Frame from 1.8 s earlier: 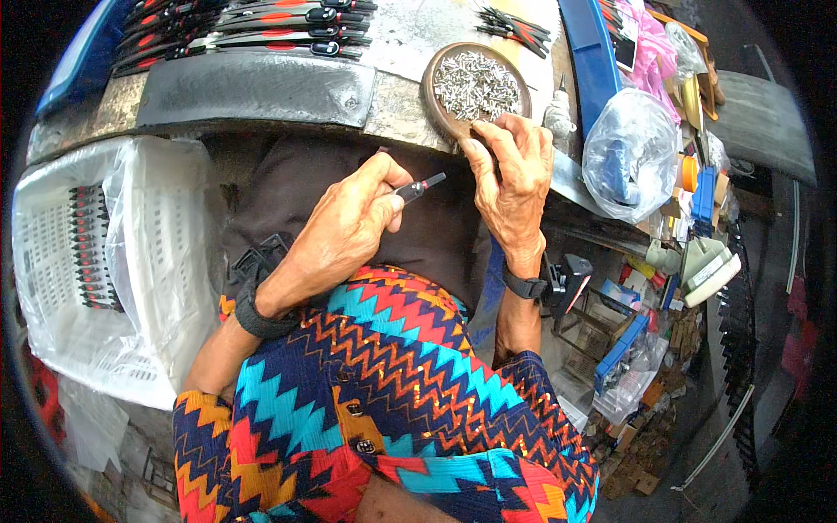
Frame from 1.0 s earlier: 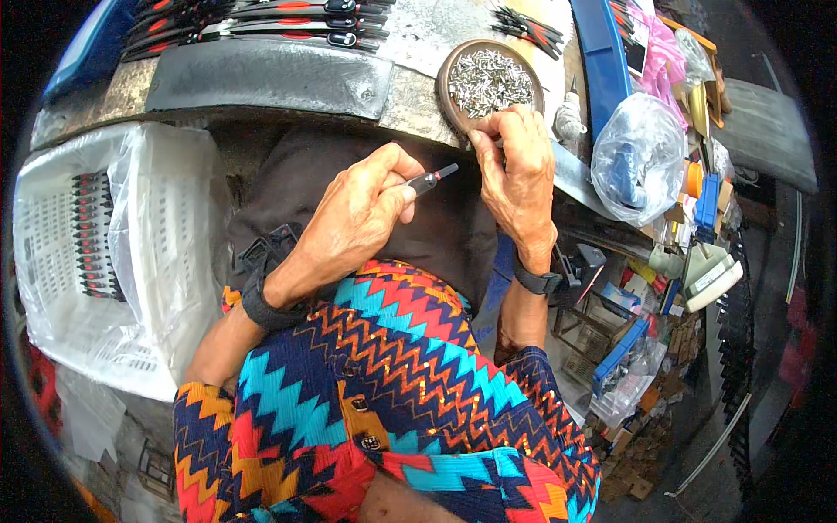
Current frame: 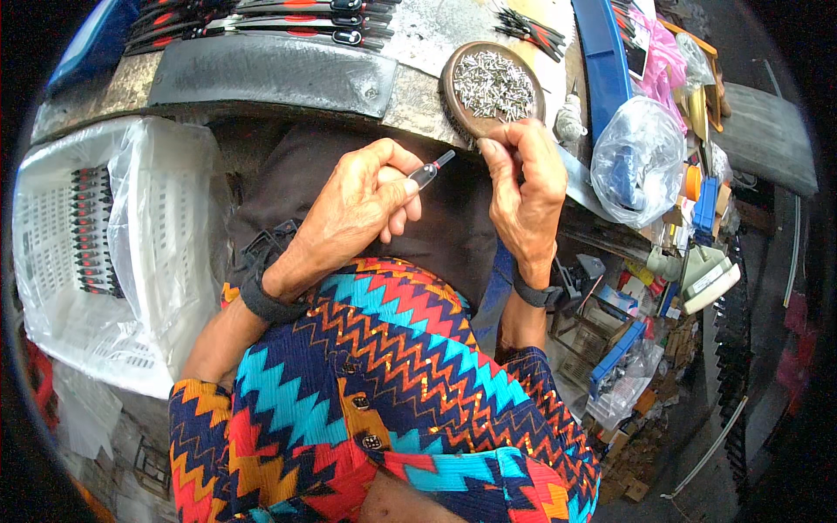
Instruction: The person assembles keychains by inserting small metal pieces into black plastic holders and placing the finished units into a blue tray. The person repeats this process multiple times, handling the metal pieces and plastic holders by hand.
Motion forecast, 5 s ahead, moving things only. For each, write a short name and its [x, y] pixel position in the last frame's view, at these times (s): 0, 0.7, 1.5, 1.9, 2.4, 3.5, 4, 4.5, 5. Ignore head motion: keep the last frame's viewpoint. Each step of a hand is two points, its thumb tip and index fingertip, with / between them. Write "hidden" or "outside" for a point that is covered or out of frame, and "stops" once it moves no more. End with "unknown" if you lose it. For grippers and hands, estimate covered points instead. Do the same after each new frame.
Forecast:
black and red plastic assembly with silver-trimmed end: [424, 174] [419, 178] [424, 182] [426, 194] [427, 193] [421, 200] [420, 198] [416, 190] [413, 200]
tiny metal pin: [479, 140] [435, 165] [441, 175] [441, 181] [435, 181] [426, 187] hidden hidden hidden
left hand: [417, 179]/[419, 183] [421, 181]/[419, 182] [424, 185]/[422, 186] [429, 198]/[425, 197] [428, 197]/[422, 194] [422, 194]/[411, 206] [417, 193]/[406, 204] [419, 198]/[416, 191] [403, 204]/[412, 182]
right hand: [485, 145]/[493, 143] [441, 167]/[440, 162] [446, 179]/[449, 166] [450, 173]/[431, 173] [449, 174]/[434, 175] [435, 181]/[425, 182] [430, 177]/[422, 181] [440, 173]/[426, 160] [420, 210]/[424, 185]

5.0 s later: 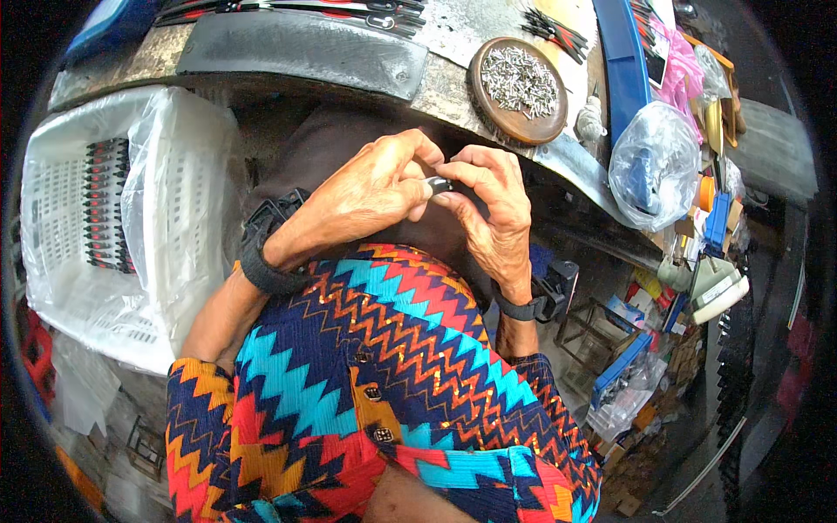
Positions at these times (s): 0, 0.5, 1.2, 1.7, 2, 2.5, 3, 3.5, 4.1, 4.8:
black and red plastic assembly with silver-trimmed end: [435, 186] [442, 184] outside outside outside outside hidden hidden hidden hidden
short black and red plastic piece: hidden hidden hidden hidden hidden hidden hidden [544, 34] [514, 60] [442, 129]
left hand: [425, 189]/[435, 169] [434, 191]/[461, 143] [421, 121]/[442, 82] [412, 119]/[436, 88] [408, 120]/[437, 89] [407, 117]/[435, 90] [400, 110]/[430, 87] [400, 106]/[429, 86] [420, 96]/[441, 88] [434, 99]/[448, 113]
right hand: [441, 197]/[447, 172] [452, 191]/[455, 167] outside outside outside outside [574, 16]/[566, 11] [559, 46]/[560, 39] [514, 57]/[520, 40] [574, 95]/[577, 74]

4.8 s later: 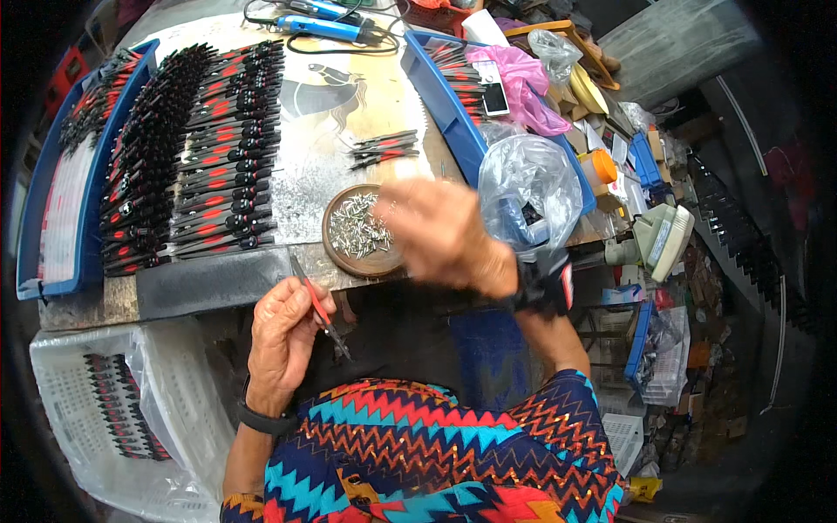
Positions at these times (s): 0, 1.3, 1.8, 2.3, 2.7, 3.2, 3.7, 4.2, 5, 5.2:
short black and red plastic piece: [318, 307] [316, 315] [314, 319] [316, 333] [314, 327] [312, 327] [313, 325] [316, 332] [319, 345] [319, 349]
long gray and red plastic strip: hidden hidden hidden [356, 336] [337, 307] [325, 328] [325, 331] [327, 335] [330, 342] [328, 343]
left hand: [302, 292]/[317, 292] [308, 301]/[314, 293] [303, 306]/[310, 295] [306, 318]/[310, 316] [304, 303]/[307, 297] [303, 299]/[308, 303] [308, 301]/[312, 307] [313, 303]/[316, 310] [315, 308]/[315, 318] [315, 308]/[318, 318]
right hand: [398, 219]/[387, 206] [465, 98]/[466, 93] [458, 98]/[446, 81] [353, 331]/[332, 311] [334, 327]/[335, 317] [320, 326]/[316, 279] [320, 327]/[316, 280] [319, 329]/[320, 287] [324, 337]/[323, 290] [329, 326]/[324, 292]

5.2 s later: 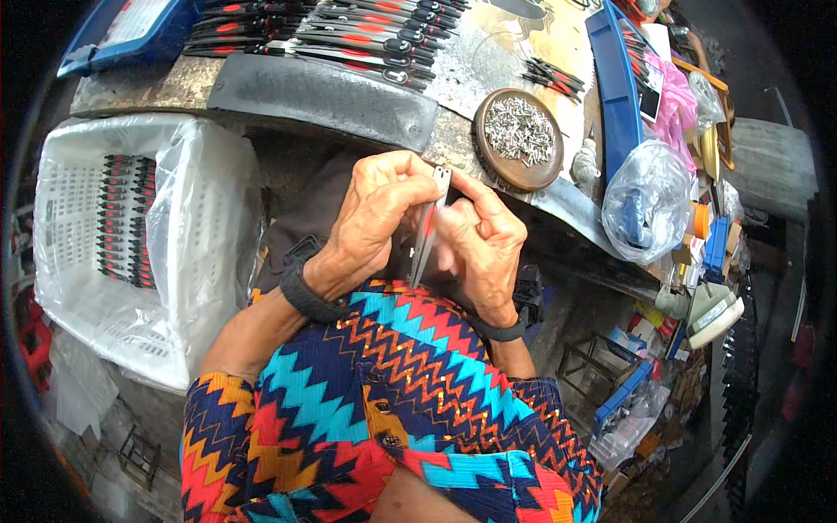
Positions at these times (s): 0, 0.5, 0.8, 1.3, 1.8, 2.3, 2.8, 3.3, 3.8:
long gray and red plastic strip: [428, 226] [437, 254] [441, 256] [452, 214] [466, 221] [461, 217] [453, 207] [458, 209] [451, 205]
black end clip with silver trim: hidden hidden hidden hidden hidden [638, 212] [638, 211] [671, 224] [505, 201]
left hand: [438, 180]/[434, 193] [460, 213]/[449, 225] [476, 228]/[460, 237] [465, 222]/[465, 213] [465, 227]/[470, 214] [459, 221]/[464, 209] [453, 212]/[453, 198] [459, 215]/[462, 199] [453, 215]/[454, 194]
right hand: [443, 208]/[446, 171] [476, 212]/[460, 191] [490, 219]/[478, 202] [479, 206]/[479, 196] [502, 221]/[502, 210] [642, 211]/[643, 206] [634, 214]/[638, 213] [677, 225]/[682, 211] [516, 206]/[512, 191]

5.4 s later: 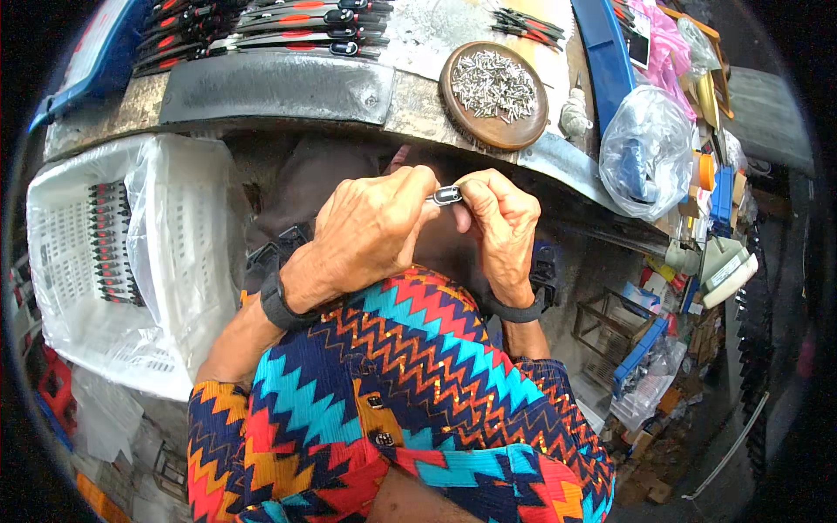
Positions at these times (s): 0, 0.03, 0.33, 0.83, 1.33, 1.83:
black end clip with silver trim: [447, 196] [447, 196] [439, 205] [440, 233] [440, 237] [438, 227]
left hand: [433, 212]/[422, 196] [432, 213]/[421, 196] [419, 219]/[416, 202] [422, 248]/[415, 228] [421, 251]/[414, 235] [416, 242]/[414, 225]
right hand: [466, 181]/[454, 197] [465, 183]/[452, 197] [451, 215]/[446, 201] [444, 239]/[446, 227] [437, 244]/[443, 232] [435, 234]/[439, 221]

